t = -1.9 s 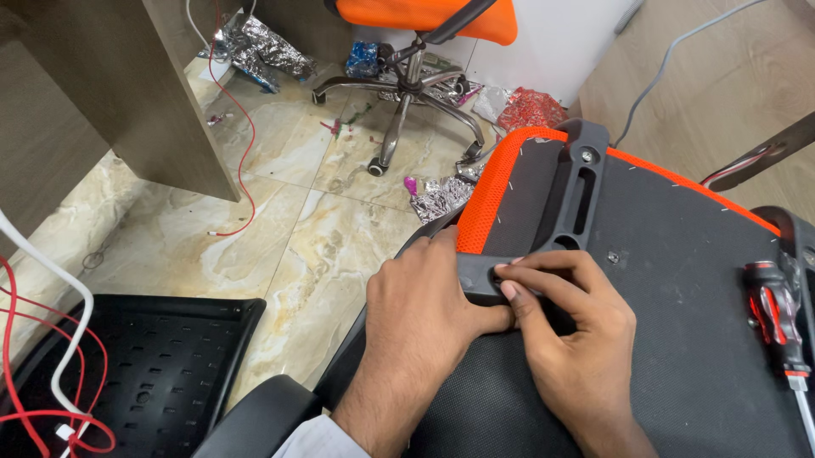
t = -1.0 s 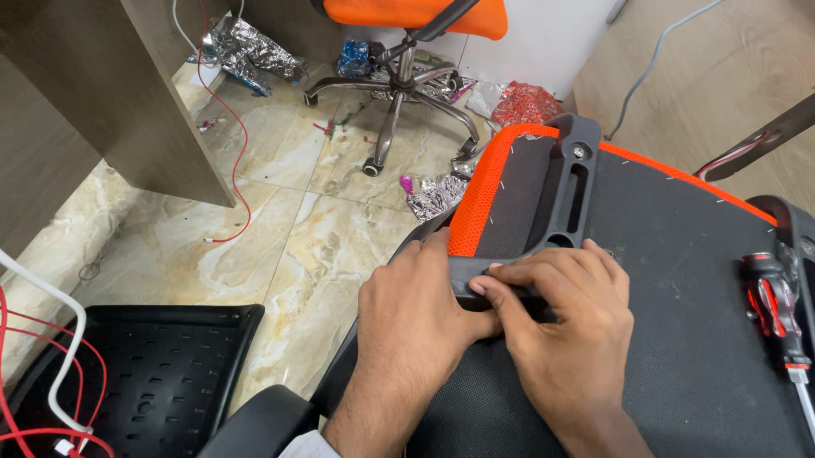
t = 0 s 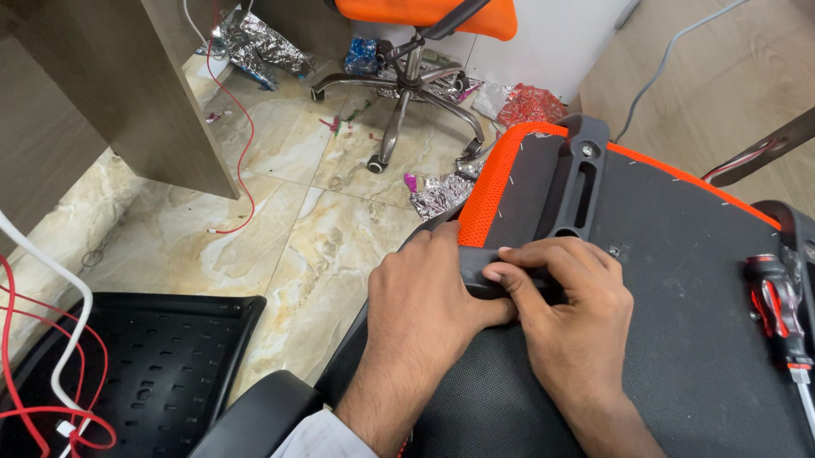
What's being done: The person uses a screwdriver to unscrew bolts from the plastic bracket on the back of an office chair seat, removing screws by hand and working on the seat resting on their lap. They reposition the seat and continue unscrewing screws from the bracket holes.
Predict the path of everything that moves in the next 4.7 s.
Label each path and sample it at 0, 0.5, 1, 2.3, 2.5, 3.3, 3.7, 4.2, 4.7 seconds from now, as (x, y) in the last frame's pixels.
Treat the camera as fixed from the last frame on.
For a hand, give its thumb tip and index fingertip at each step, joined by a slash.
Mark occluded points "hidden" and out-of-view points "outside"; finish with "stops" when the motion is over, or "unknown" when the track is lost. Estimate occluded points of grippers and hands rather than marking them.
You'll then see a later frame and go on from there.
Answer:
small dark metal bolt: hidden (505, 267) (507, 267) (502, 266) (502, 267) (497, 266) (539, 259) (560, 252) (547, 268)
left hand: (512, 304)/(457, 242) (512, 302)/(450, 239) (513, 302)/(456, 239) (511, 302)/(456, 244) (507, 304)/(454, 240) (511, 302)/(452, 245) (522, 316)/(453, 246) (515, 319)/(450, 232) (516, 317)/(450, 224)
right hand: (495, 268)/(510, 260) (504, 275)/(525, 267) (502, 278)/(513, 257) (504, 285)/(510, 250) (497, 279)/(514, 257) (505, 277)/(512, 260) (529, 261)/(537, 248) (564, 255)/(572, 232) (556, 268)/(558, 249)

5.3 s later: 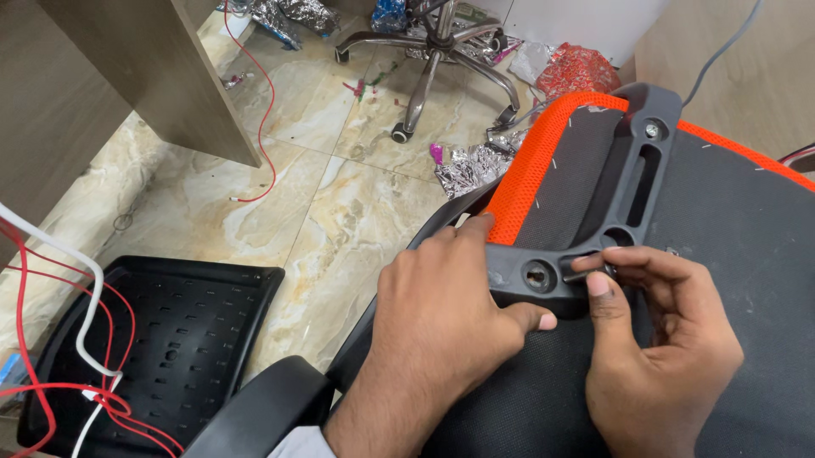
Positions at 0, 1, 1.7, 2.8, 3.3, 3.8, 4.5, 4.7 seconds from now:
small dark metal bolt: (587, 272) (562, 267) (550, 266) (556, 263) (551, 266) (541, 269) (549, 265) (552, 265)
left hand: (548, 325)/(475, 222) (556, 315)/(480, 223) (534, 292)/(476, 237) (550, 304)/(477, 237) (556, 311)/(480, 234) (551, 305)/(477, 234) stops
right hand: (600, 275)/(618, 257) (573, 275)/(595, 266) (553, 282)/(568, 276) (549, 273)/(576, 260) (545, 275)/(561, 263) (551, 275)/(546, 251) (543, 276)/(553, 254) (538, 276)/(560, 256)

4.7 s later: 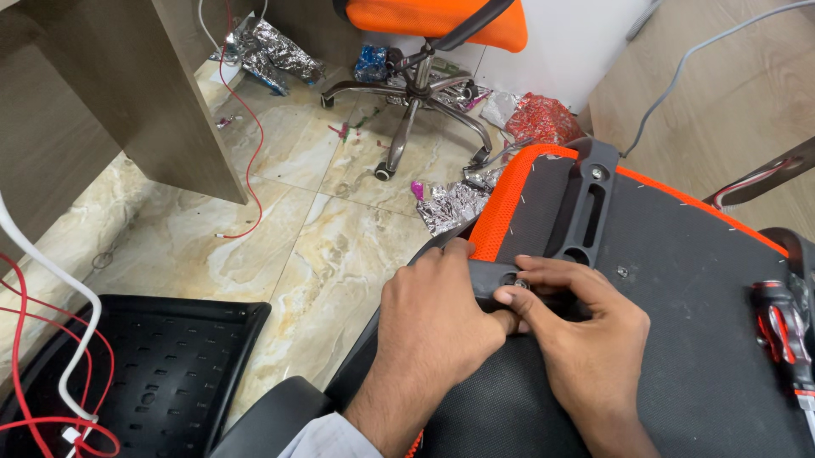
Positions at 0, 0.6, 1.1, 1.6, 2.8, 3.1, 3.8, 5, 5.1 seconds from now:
red and black screwdriver: (797, 370) (797, 370) (797, 370) (799, 378) (708, 252) (711, 248) outside outside hidden
left hand: (517, 317)/(456, 261) (515, 312)/(456, 257) (527, 331)/(458, 265) (531, 334)/(461, 262) (527, 313)/(472, 238) (516, 310)/(507, 282) (530, 313)/(518, 291) (538, 310)/(519, 288) (538, 311)/(520, 286)
right hand: (508, 294)/(526, 276) (507, 295)/(525, 291) (715, 329)/(747, 303) (754, 363)/(790, 357) (641, 216)/(596, 232) (578, 259)/(582, 232) (573, 271)/(580, 254) (573, 262)/(572, 247) (576, 261)/(581, 248)

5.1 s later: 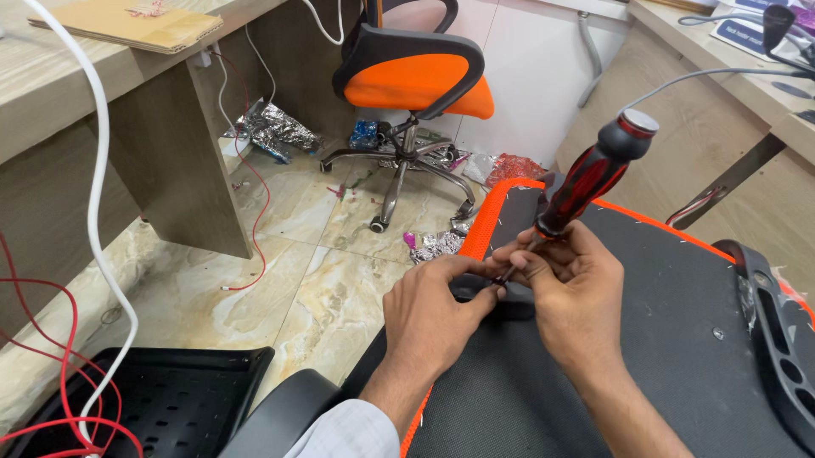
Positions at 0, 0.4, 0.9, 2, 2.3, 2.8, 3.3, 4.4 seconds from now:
red and black screwdriver: (563, 207) (567, 197) (585, 195) (565, 195) (553, 199) (552, 196) (548, 198) (564, 201)
left hand: (499, 292)/(485, 277) (505, 295)/(486, 284) (505, 295)/(491, 280) (510, 290)/(487, 280) (518, 295)/(488, 285) (513, 290)/(491, 283) stops
right hand: (522, 249)/(523, 239) (524, 239)/(532, 215) (563, 208)/(575, 176) (548, 206)/(561, 147) (538, 224)/(536, 188) (523, 211)/(549, 172) (529, 215)/(550, 173) (535, 203)/(560, 149)

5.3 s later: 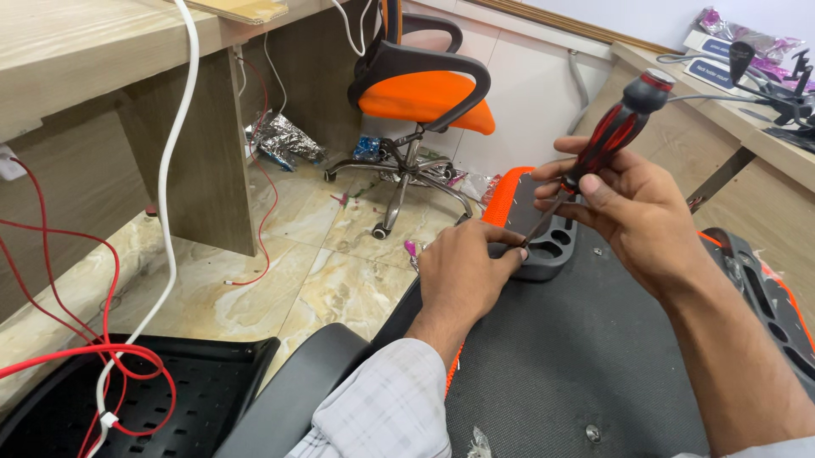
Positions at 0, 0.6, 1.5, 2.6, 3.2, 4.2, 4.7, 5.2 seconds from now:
red and black screwdriver: (583, 167) (574, 162) (573, 166) (587, 163) (587, 161) (595, 167) (589, 160) (567, 161)
right hand: (586, 173)/(563, 147) (553, 178)/(571, 152) (573, 177)/(571, 143) (569, 154)/(611, 128) (578, 154)/(623, 125) (601, 151)/(598, 117) (579, 169)/(570, 142) (544, 209)/(534, 197)

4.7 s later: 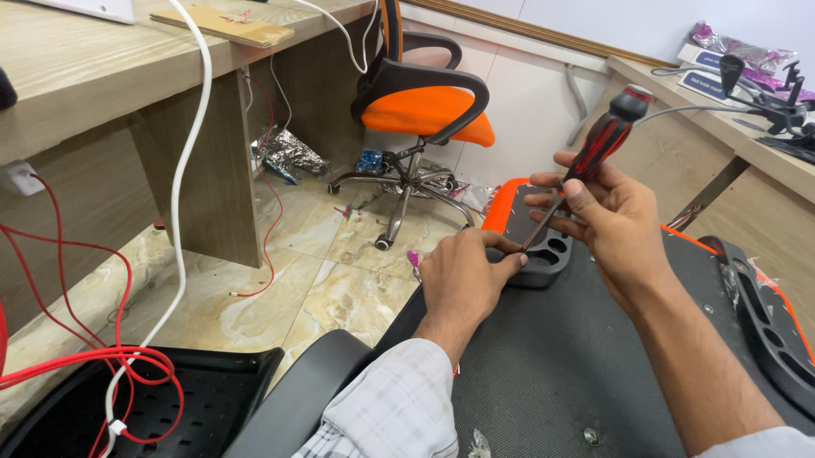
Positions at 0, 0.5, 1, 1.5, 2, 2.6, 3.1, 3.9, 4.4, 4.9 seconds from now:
red and black screwdriver: (579, 172) (560, 173) (574, 176) (568, 181) (562, 175) (567, 174) (568, 173) (569, 177) (575, 179) (564, 174)
right hand: (570, 181)/(561, 155) (538, 219)/(529, 208) (538, 218)/(529, 202) (530, 224)/(526, 212) (527, 220)/(526, 214) (537, 223)/(538, 213) (538, 216)/(533, 207) (533, 215)/(547, 215) (539, 216)/(546, 214) (536, 222)/(533, 207)

